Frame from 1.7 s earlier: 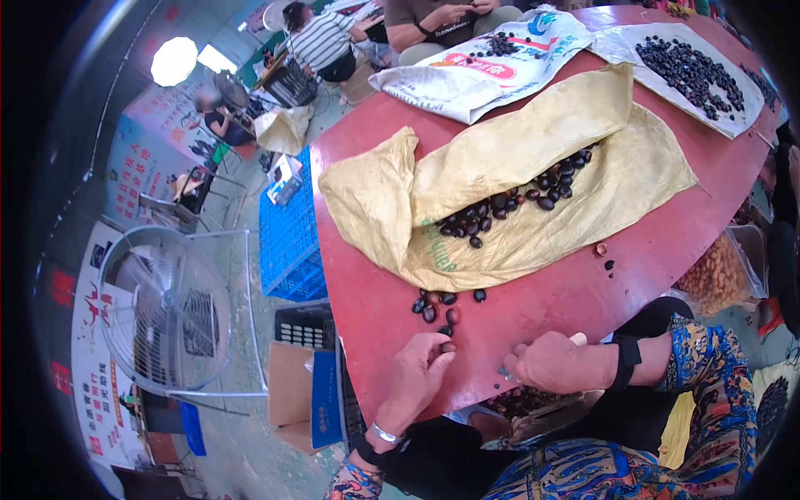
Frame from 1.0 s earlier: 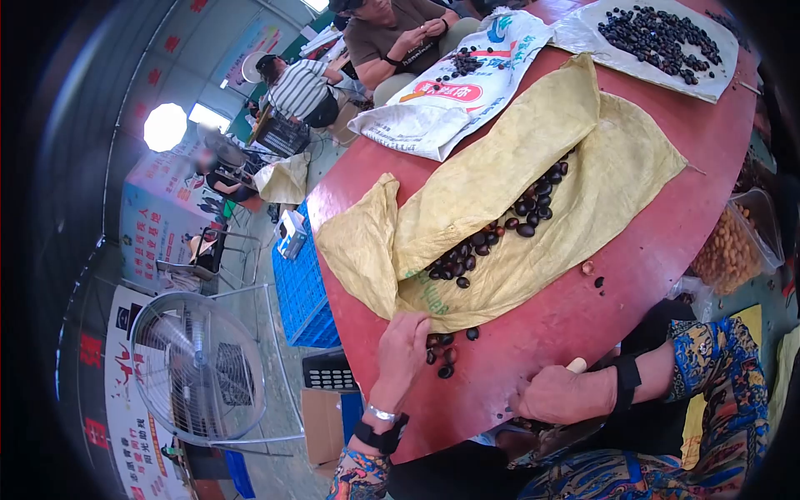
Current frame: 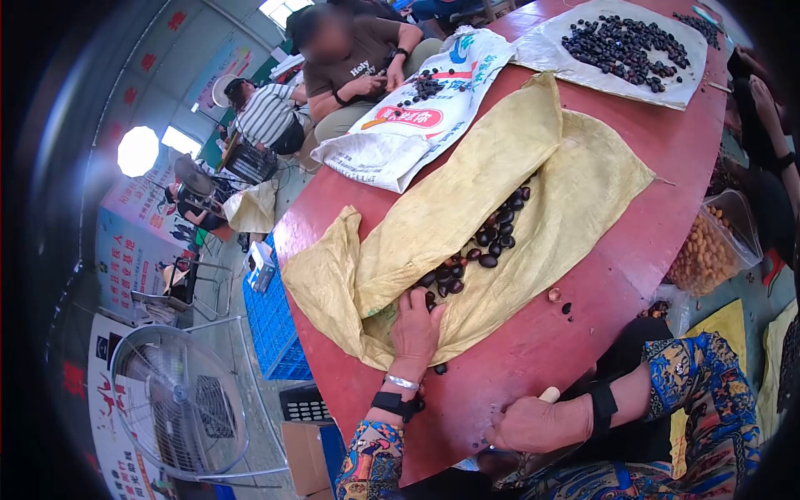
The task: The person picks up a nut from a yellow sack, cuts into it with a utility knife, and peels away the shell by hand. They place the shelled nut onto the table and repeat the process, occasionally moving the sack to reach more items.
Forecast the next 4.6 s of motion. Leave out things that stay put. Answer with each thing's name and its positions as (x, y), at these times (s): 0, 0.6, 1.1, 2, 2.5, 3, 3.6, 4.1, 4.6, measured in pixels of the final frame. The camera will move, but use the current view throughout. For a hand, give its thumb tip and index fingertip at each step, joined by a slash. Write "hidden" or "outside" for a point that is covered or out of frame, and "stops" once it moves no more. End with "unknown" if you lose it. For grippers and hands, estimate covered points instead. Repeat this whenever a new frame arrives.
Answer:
utility knife with pale handle: (522, 416) (524, 417) (523, 409) hidden hidden hidden (505, 402) stops
handful of dark nuts: (426, 300) (397, 300) (414, 427) hidden hidden hidden (450, 437) stops
left hand: (444, 308)/(426, 292) (408, 294)/(403, 287) (390, 409)/(411, 398) unknown

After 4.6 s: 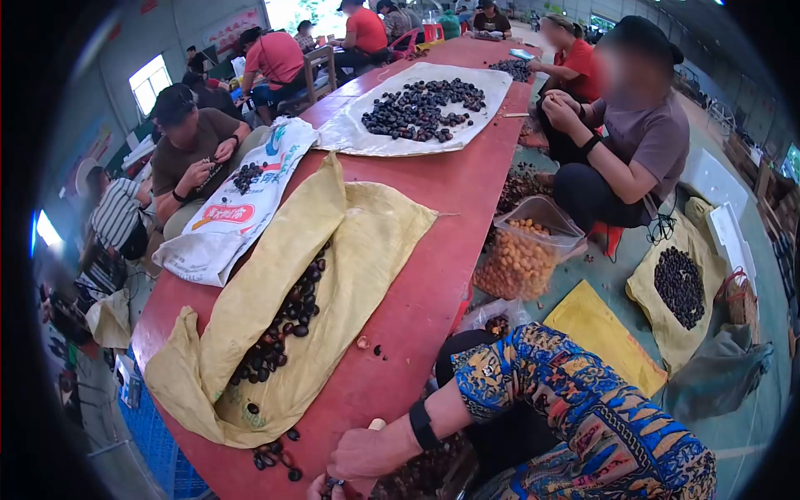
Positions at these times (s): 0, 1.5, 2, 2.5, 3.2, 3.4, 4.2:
utility knife with pale handle: (359, 447) (349, 471) (346, 478) (359, 472) (374, 458) (375, 457) (362, 463)
handful of dark nuts: (329, 487) hidden hidden hidden outside outside outside
dark oval nut: hidden (330, 486) (337, 484) (321, 489) (269, 482) stops
left hand: (337, 487)/(329, 479) (336, 487)/(327, 483) (335, 484)/(327, 484) (319, 489)/(314, 485) outside/(267, 492) outside (335, 497)/(325, 479)
right hand: (355, 474)/(352, 467) (354, 479)/(355, 466) (354, 485)/(355, 477) (365, 483)/(364, 467) (376, 474)/(368, 468) (380, 472)/(371, 467) (364, 480)/(353, 471)

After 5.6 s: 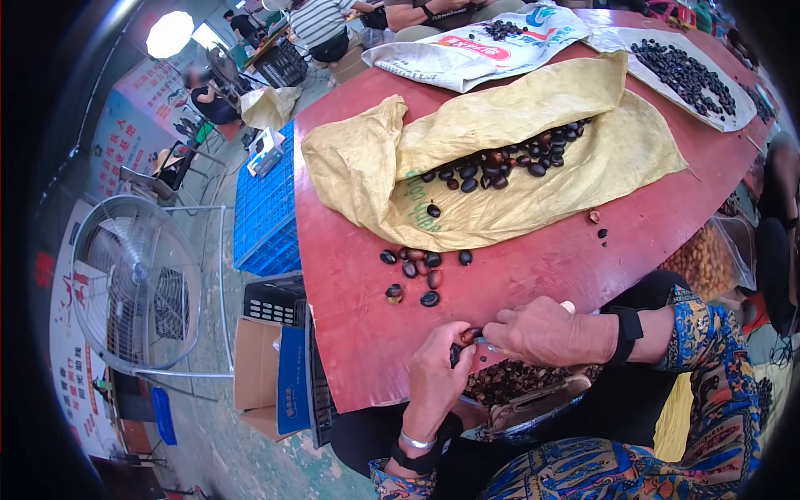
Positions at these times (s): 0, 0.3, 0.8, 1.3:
right hand: (506, 348)/(503, 334) (505, 340)/(505, 328) (510, 342)/(503, 330) (517, 335)/(510, 323)

